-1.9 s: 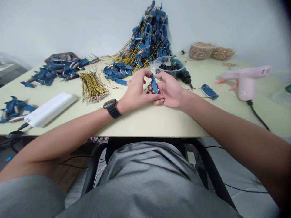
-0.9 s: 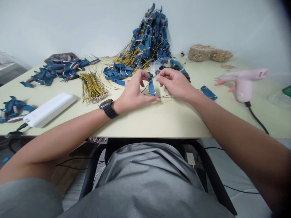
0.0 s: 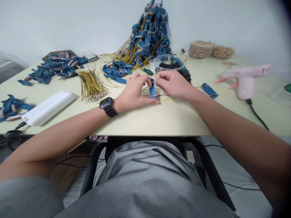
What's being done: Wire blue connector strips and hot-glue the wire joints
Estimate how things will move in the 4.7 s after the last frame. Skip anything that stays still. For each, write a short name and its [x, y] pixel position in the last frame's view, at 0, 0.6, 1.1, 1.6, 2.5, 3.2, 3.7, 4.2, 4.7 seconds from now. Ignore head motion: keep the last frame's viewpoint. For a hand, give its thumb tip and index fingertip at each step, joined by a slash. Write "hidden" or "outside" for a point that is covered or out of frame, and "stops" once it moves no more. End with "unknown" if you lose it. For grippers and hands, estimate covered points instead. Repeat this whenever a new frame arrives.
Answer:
left hand: [159, 105]/[150, 88] [159, 106]/[151, 84] [158, 104]/[152, 81] [159, 104]/[150, 80] [161, 102]/[148, 86] [161, 103]/[149, 87] [162, 100]/[148, 86] [147, 84]/[142, 91] [147, 86]/[144, 93]
right hand: [150, 81]/[160, 84] [151, 81]/[159, 83] [149, 80]/[157, 82] [149, 77]/[157, 81] [147, 73]/[154, 83] [148, 74]/[150, 83] [144, 81]/[153, 88] [147, 81]/[153, 89] [144, 83]/[148, 89]

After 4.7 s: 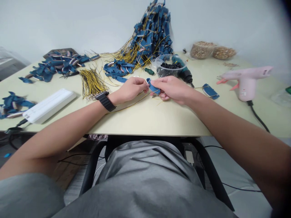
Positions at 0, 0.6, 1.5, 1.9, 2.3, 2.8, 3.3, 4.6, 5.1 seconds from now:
right hand: [146, 82]/[150, 89] [147, 89]/[151, 82] [149, 88]/[148, 81] [149, 86]/[147, 82] [150, 86]/[146, 82] [150, 86]/[146, 82] [148, 85]/[147, 81] [148, 84]/[146, 81] [148, 82]/[148, 80]

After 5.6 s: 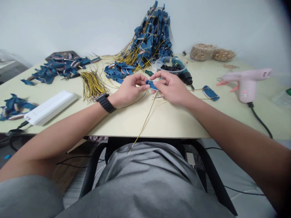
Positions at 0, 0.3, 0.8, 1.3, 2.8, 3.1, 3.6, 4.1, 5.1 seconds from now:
left hand: [154, 89]/[147, 84] [152, 88]/[146, 84] [152, 89]/[151, 80] [154, 90]/[150, 81] stops

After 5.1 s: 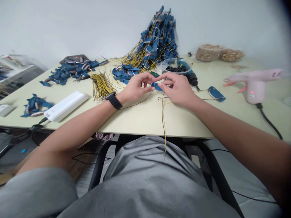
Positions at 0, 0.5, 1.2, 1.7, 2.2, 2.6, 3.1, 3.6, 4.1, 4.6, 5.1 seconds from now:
blue connector strip with yellow and black wires: [158, 87] [158, 87] [158, 88] [158, 88] [158, 88] [158, 88] [158, 89] [159, 85] [160, 90] [160, 91] [162, 92]
left hand: [154, 90]/[154, 83] [156, 91]/[150, 81] [155, 92]/[152, 82] [157, 92]/[153, 84] [156, 91]/[152, 81] [156, 92]/[151, 82] [156, 94]/[151, 82] [159, 89]/[151, 89] [160, 90]/[150, 94] [159, 92]/[151, 93] [158, 93]/[154, 93]
right hand: [156, 87]/[155, 82] [155, 85]/[153, 85] [155, 87]/[153, 85] [156, 87]/[156, 83] [155, 87]/[154, 83] [157, 87]/[152, 85] [156, 87]/[152, 86] [159, 83]/[154, 83] [157, 87]/[156, 84] [156, 83]/[157, 86] [156, 82]/[155, 89]

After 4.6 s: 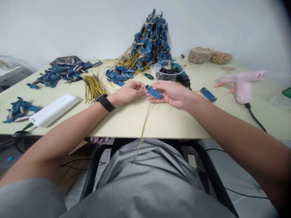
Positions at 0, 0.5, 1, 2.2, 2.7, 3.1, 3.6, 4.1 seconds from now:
left hand: [152, 94]/[145, 94] [152, 94]/[147, 95] [152, 93]/[148, 94] [152, 87]/[147, 93] [152, 87]/[146, 93] [152, 85]/[146, 92] [151, 87]/[145, 92] [151, 88]/[144, 93]

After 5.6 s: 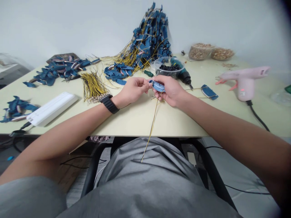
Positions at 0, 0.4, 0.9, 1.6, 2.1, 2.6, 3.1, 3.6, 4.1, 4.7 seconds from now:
blue connector strip with yellow and black wires: [158, 86] [158, 87] [158, 87] [152, 84] [152, 82] [153, 79] [152, 79] [151, 80] [150, 82] [150, 84]
left hand: [157, 83]/[147, 93] [159, 87]/[147, 84] [156, 88]/[152, 78] [147, 85]/[149, 78] [152, 83]/[148, 78] [152, 80]/[149, 75] [153, 81]/[150, 75] [153, 83]/[150, 77] [151, 84]/[148, 79] [149, 89]/[146, 82]

